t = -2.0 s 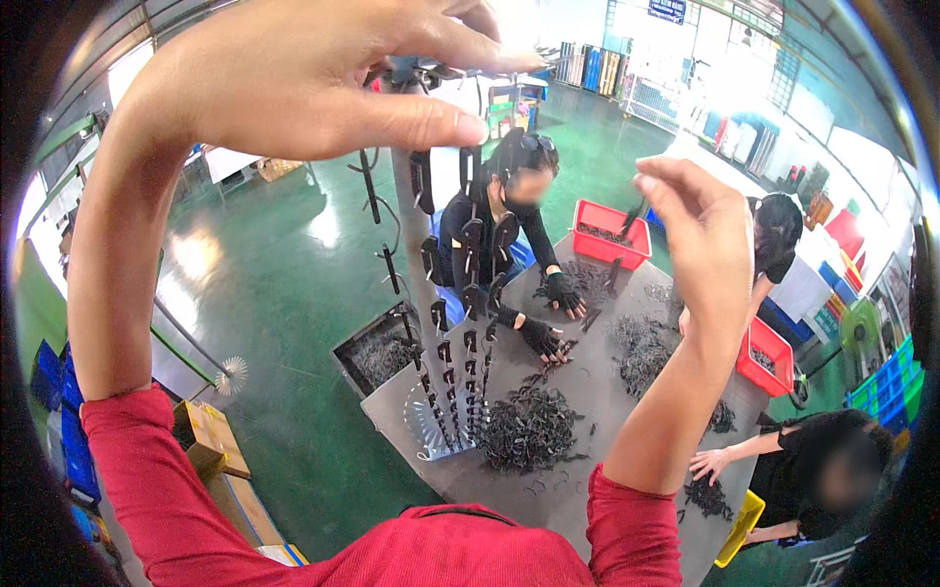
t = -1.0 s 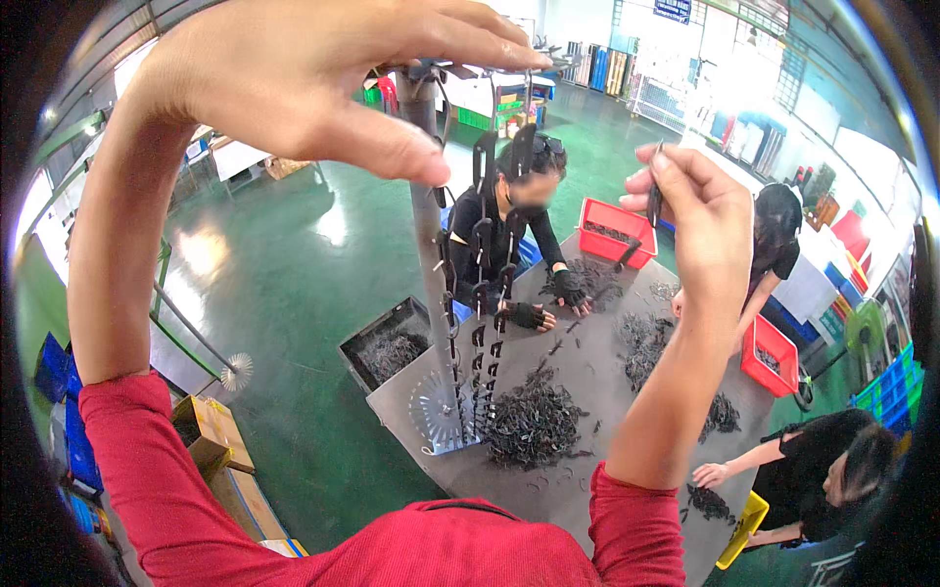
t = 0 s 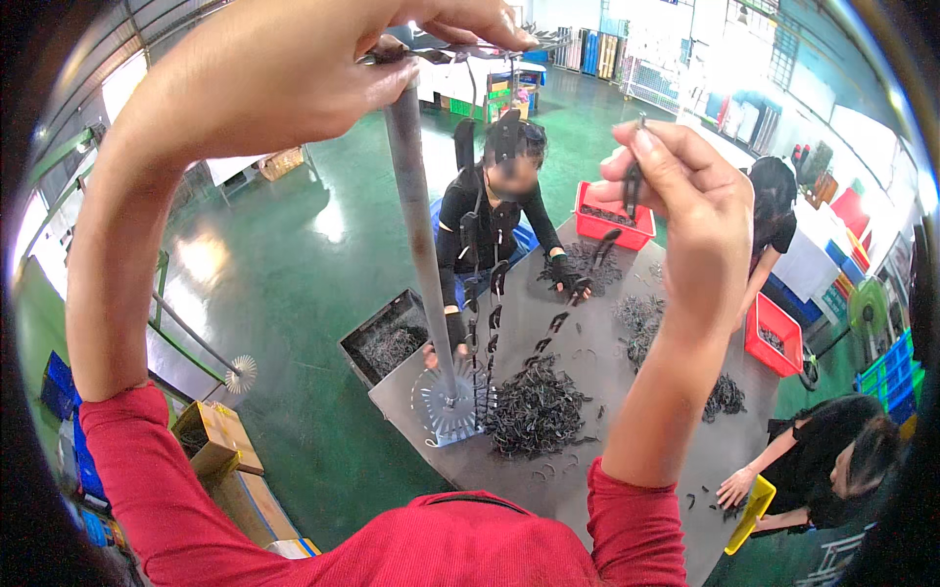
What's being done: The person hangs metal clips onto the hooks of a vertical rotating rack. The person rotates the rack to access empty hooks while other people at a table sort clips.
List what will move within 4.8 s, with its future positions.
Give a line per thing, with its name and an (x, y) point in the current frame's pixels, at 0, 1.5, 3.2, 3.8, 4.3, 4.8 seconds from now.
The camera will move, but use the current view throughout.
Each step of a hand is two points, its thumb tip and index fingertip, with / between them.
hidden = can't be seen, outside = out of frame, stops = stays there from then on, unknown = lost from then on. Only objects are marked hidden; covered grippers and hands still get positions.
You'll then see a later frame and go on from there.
metal rack with spoked discs: (423, 249) (434, 251) (287, 270) (114, 297) (89, 326) (105, 329)
left hand: (418, 64)/(562, 47) (427, 74)/(604, 30) unknown
right hand: (644, 131)/(617, 128) (619, 127)/(601, 112) (160, 172)/(167, 184) (156, 330)/(151, 315) (147, 361)/(139, 367) (147, 376)/(149, 371)

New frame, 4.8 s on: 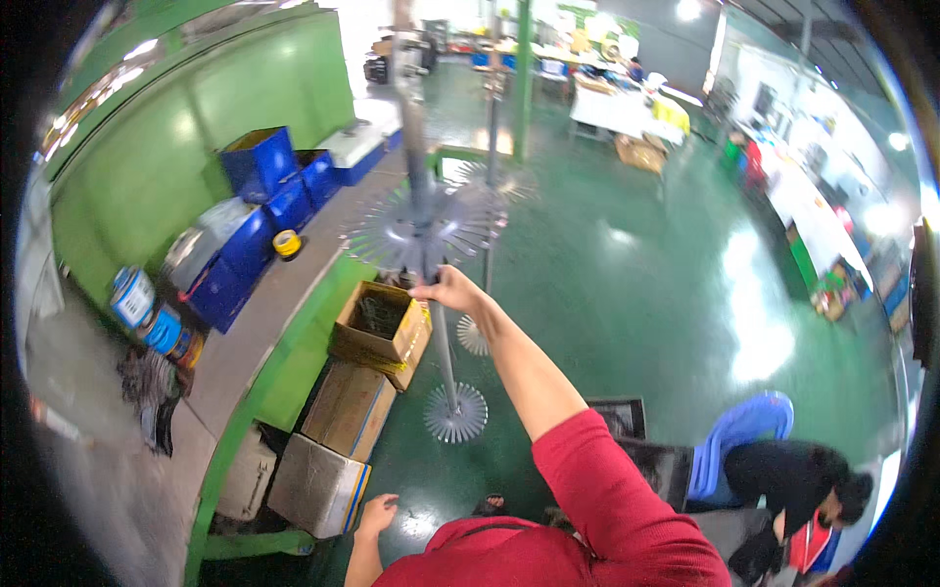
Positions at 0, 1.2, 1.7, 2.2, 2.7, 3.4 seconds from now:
metal rack with spoked discs: (432, 279) (621, 408) hidden hidden hidden hidden
left hand: (395, 508)/(396, 498) outside/(641, 573) outside (663, 583)/(667, 576) (602, 583)/(602, 585) outside
right hand: (410, 298)/(418, 291) outside outside outside outside unknown

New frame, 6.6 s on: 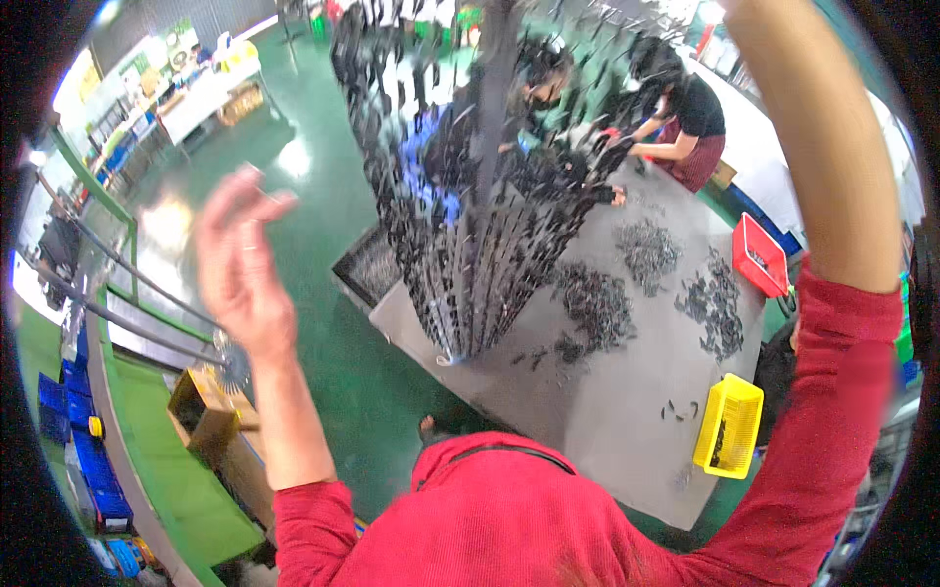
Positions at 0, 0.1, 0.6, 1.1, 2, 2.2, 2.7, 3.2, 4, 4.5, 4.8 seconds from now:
metal rack loaded with black clips: hidden (479, 161) (517, 170) (502, 156) (509, 162) (506, 155) (507, 156) (500, 157) (587, 143) (537, 147) (535, 169)
left hand: (259, 225)/(281, 207) (215, 135)/(243, 75) (620, 77)/outside outside (655, 87)/outside (603, 67)/outside (610, 83)/outside (564, 70)/outside (559, 174)/(622, 3) (560, 98)/outside (543, 193)/outside

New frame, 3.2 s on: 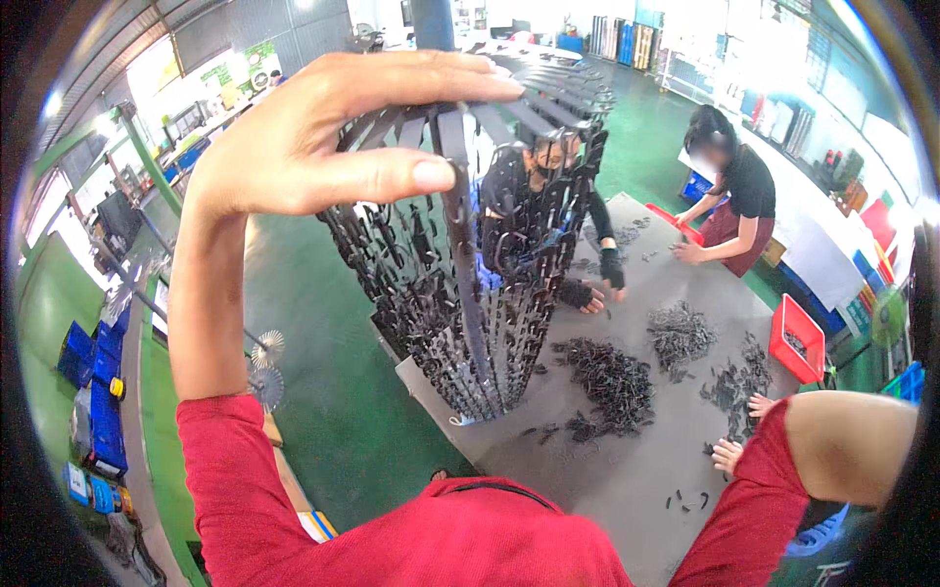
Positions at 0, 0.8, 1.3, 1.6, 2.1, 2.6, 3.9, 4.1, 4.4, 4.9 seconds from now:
metal rack loaded with black clips: (464, 249) (497, 248) (474, 248) (470, 268) (479, 282) (507, 283) (497, 255) (493, 261) (499, 262) (531, 273)
chain of black clips: hidden hidden hidden hidden hidden hidden (583, 284) (586, 280) (620, 285) hidden
left hand: (432, 202)/(491, 91) (400, 288)/(510, 117) (429, 225)/(495, 71) (412, 296)/(508, 98) (463, 250)/(531, 118) (501, 233)/(555, 118) (504, 235)/(574, 152) (502, 234)/(571, 155) (506, 218)/(577, 141) (548, 263)/(617, 129)
right hand: (790, 164)/(792, 126) outside outside outside outside (565, 265)/(578, 223) (594, 197)/(588, 206) (607, 199)/(590, 212) (661, 221)/(644, 234) (625, 209)/(637, 184)

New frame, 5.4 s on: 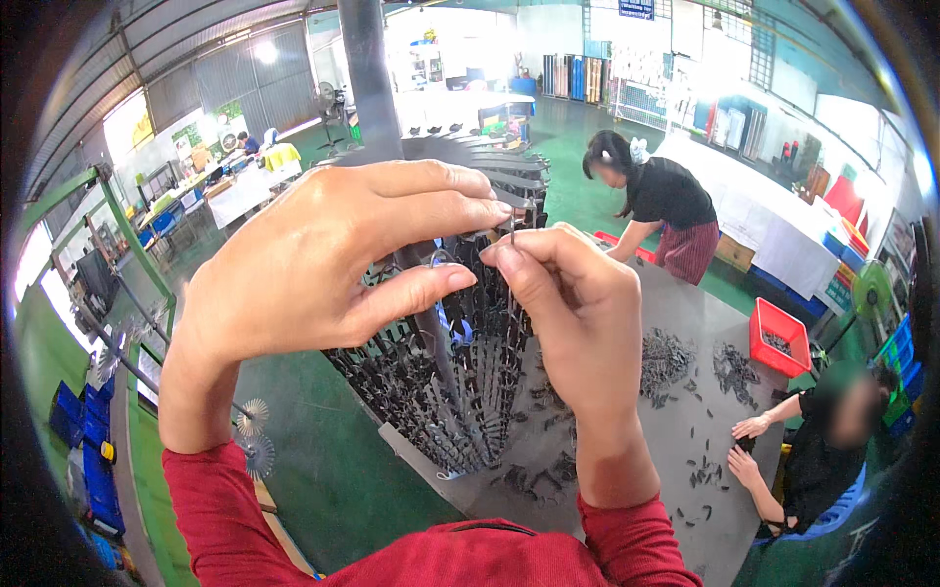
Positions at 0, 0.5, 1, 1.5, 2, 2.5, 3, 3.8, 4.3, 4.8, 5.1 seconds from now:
metal rack loaded with black clips: (433, 330) (419, 321) (423, 315) (420, 307) (437, 307) (417, 320) (418, 298) (436, 301) (430, 296) (441, 303) (432, 303)
chain of black clips: (511, 338) (576, 310) hidden hidden hidden hidden hidden hidden hidden hidden hidden
chain of black clips: hidden hidden (509, 308) (554, 299) hidden hidden hidden hidden hidden hidden hidden
chain of black clips: hidden hidden hidden hidden hidden hidden hidden (521, 283) (522, 282) (573, 282) hidden
left hand: (439, 283)/(488, 215) (423, 275)/(471, 204) (446, 266)/(485, 177) (428, 228)/(485, 183) (419, 252)/(490, 180) (423, 344)/(468, 130) (401, 392)/(481, 183) (451, 266)/(504, 182) (456, 251)/(507, 173) (465, 238)/(517, 168) (473, 247)/(500, 135)
right hand: (500, 254)/(500, 257) (594, 243)/(579, 253) (500, 220)/(494, 223) (569, 214)/(549, 237) (527, 214)/(525, 210) (525, 199)/(517, 205) (566, 209)/(572, 191) (530, 199)/(516, 193) (531, 187)/(513, 184) (588, 195)/(571, 194) (596, 211)/(596, 191)

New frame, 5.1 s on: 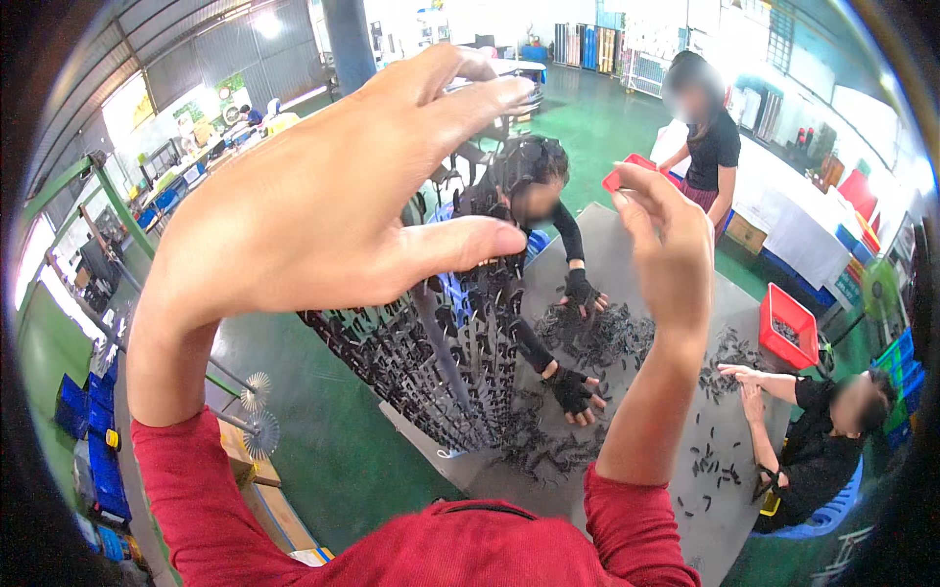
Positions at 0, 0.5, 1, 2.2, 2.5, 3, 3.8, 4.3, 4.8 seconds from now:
metal rack loaded with black clips: (423, 301) (418, 321) (435, 304) (440, 285) (433, 283) (436, 279) (435, 280) (436, 276) (425, 293)
chain of black clips: hidden (520, 288) (548, 283) hidden hidden hidden hidden hidden hidden
chain of black clips: hidden hidden hidden (535, 276) (589, 272) hidden hidden hidden hidden
chain of black clips: hidden hidden hidden hidden hidden (526, 269) (604, 271) hidden hidden
left hand: (474, 231)/(511, 91) (437, 266)/(494, 165) (460, 224)/(540, 147) (458, 240)/(514, 147) (462, 219)/(529, 134) (450, 240)/(527, 110) (471, 209)/(532, 122) (452, 238)/(515, 125) (454, 237)/(507, 148)
right hand: (621, 188)/(621, 164) (518, 183)/(503, 168) (569, 157)/(545, 146) (543, 160)/(523, 155) (616, 176)/(594, 164) (547, 179)/(536, 147) (631, 183)/(616, 172) (533, 179)/(518, 157) (550, 165)/(528, 160)

